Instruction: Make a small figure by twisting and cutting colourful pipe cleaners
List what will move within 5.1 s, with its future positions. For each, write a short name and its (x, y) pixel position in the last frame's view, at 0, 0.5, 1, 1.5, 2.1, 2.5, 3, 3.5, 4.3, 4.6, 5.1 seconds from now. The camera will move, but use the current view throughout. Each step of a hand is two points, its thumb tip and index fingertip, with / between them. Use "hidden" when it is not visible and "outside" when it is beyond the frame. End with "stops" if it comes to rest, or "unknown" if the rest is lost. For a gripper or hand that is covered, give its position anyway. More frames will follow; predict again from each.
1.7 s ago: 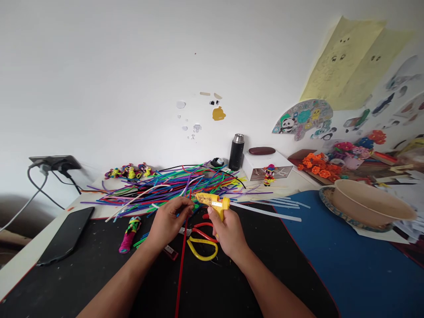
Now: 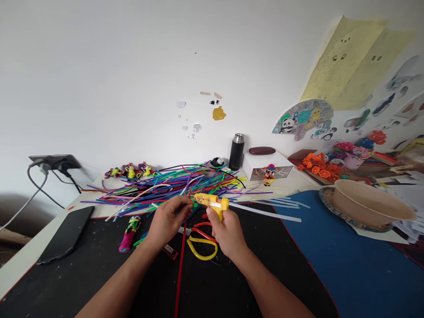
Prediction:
yellow hot glue gun: (215, 203) (216, 202) (234, 206) (240, 220) (240, 224) stops
long red pipe cleaner: (182, 261) (181, 260) (181, 260) (180, 260) (176, 262) (171, 262) (173, 259) (195, 256) (199, 255) (208, 254) (205, 258)
small green pipe cleaner piece: (195, 205) (195, 205) (194, 206) (193, 206) (189, 205) (182, 200) (183, 200) (186, 201) (186, 199) (180, 192) (183, 194)
left hand: (191, 204)/(192, 207) (190, 204)/(191, 206) (192, 205)/(192, 207) (190, 203)/(190, 206) (188, 205)/(189, 207) (180, 201)/(184, 203) (180, 200)/(178, 210) (185, 202)/(187, 203) (185, 199)/(185, 201) (179, 191)/(178, 193) (183, 194)/(183, 190)
right hand: (208, 208)/(212, 223) (208, 206)/(213, 222) (230, 203)/(224, 213) (234, 216)/(229, 229) (206, 227)/(211, 237) (180, 207)/(175, 220) (181, 204)/(179, 214) (188, 205)/(188, 216) (191, 202)/(192, 213) (192, 200)/(195, 215) (187, 206)/(194, 224)

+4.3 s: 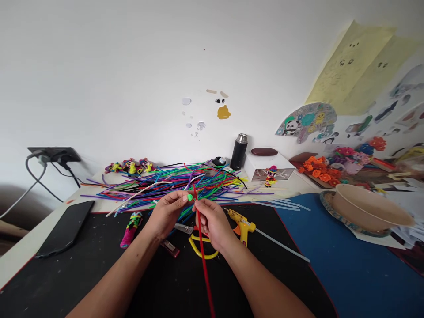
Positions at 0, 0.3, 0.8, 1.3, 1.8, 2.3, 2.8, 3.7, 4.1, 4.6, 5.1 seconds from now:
long red pipe cleaner: (203, 254) (211, 252) (209, 257) (209, 259) (207, 259) (207, 259) (207, 259) (203, 261) (210, 262) (220, 265) (221, 265)
small green pipe cleaner piece: (190, 197) (184, 190) (187, 192) (188, 194) (189, 194) (189, 194) (188, 193) hidden hidden hidden (194, 201)
left hand: (189, 197)/(189, 199) (183, 189)/(181, 191) (188, 192)/(187, 188) (189, 194)/(189, 192) (189, 192)/(190, 194) (189, 192)/(188, 195) (188, 192)/(187, 195) (190, 195)/(189, 194) (195, 199)/(192, 199) stops
right hand: (195, 200)/(195, 211) (197, 199)/(198, 213) (191, 204)/(197, 223) (191, 205)/(196, 223) (192, 204)/(197, 221) (193, 205)/(198, 222) (194, 203)/(199, 220) (188, 208)/(191, 222) (191, 204)/(193, 213) (194, 203)/(195, 212) (196, 202)/(198, 212)

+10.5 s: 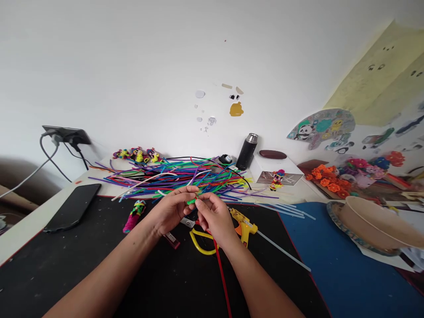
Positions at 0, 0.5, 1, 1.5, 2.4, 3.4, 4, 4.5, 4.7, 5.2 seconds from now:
small green pipe cleaner piece: (191, 202) (190, 201) (190, 200) (192, 201) (189, 199) (165, 229) (167, 228) (169, 228) (173, 226) (176, 226)
left hand: (197, 197)/(197, 191) (196, 196)/(196, 189) (195, 195)/(196, 186) (196, 195)/(196, 190) (193, 194)/(192, 186) (182, 224)/(182, 216) (182, 227)/(180, 219) (183, 223)/(178, 216) (182, 219)/(179, 212) (185, 220)/(180, 212)
right hand: (196, 199)/(197, 203) (196, 198)/(197, 203) (196, 199)/(198, 201) (196, 199)/(198, 202) (195, 199)/(197, 203) (176, 221)/(185, 225) (183, 219)/(183, 226) (183, 221)/(183, 224) (180, 219)/(184, 221) (185, 215)/(189, 221)

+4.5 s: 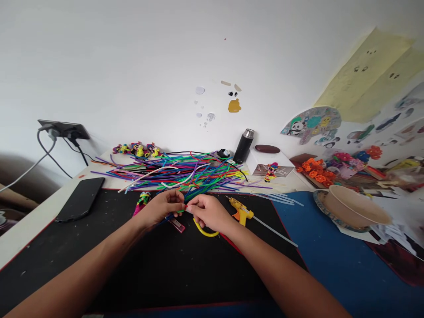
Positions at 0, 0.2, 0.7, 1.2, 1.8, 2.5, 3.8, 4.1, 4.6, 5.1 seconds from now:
long red pipe cleaner: (224, 237) (223, 239) (222, 240) (223, 242) (224, 241) (224, 240) (222, 243) stops
small green pipe cleaner piece: (176, 214) (180, 212) (183, 212) (186, 210) (187, 207) (186, 207) hidden hidden (187, 210) (186, 209)
left hand: (189, 209)/(184, 203) (188, 206)/(184, 200) (191, 206)/(185, 200) (192, 205)/(185, 202) (191, 203)/(187, 200) (193, 209)/(189, 205) (192, 210)/(186, 208) stops
right hand: (188, 208)/(188, 210) (186, 207)/(189, 208) (190, 202)/(194, 208) (191, 203)/(195, 208) (194, 203)/(197, 208) (194, 205)/(197, 210) (190, 208)/(190, 214) (186, 211)/(188, 217) (193, 204)/(196, 210) (193, 204)/(196, 210)

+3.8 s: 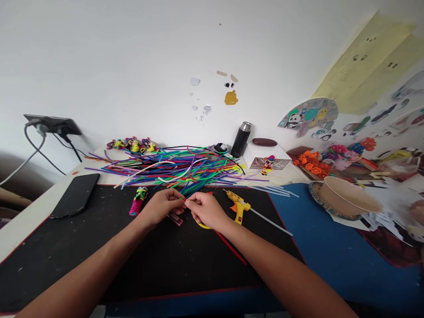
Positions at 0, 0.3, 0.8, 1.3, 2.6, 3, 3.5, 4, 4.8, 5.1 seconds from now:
long red pipe cleaner: (219, 234) (218, 238) (220, 236) (219, 236) (216, 243) stops
left hand: (189, 203)/(183, 202) (186, 201)/(183, 200) (191, 206)/(185, 206) (191, 204)/(184, 203) (190, 201)/(186, 200) (190, 202)/(188, 201) (195, 198)/(190, 197) stops

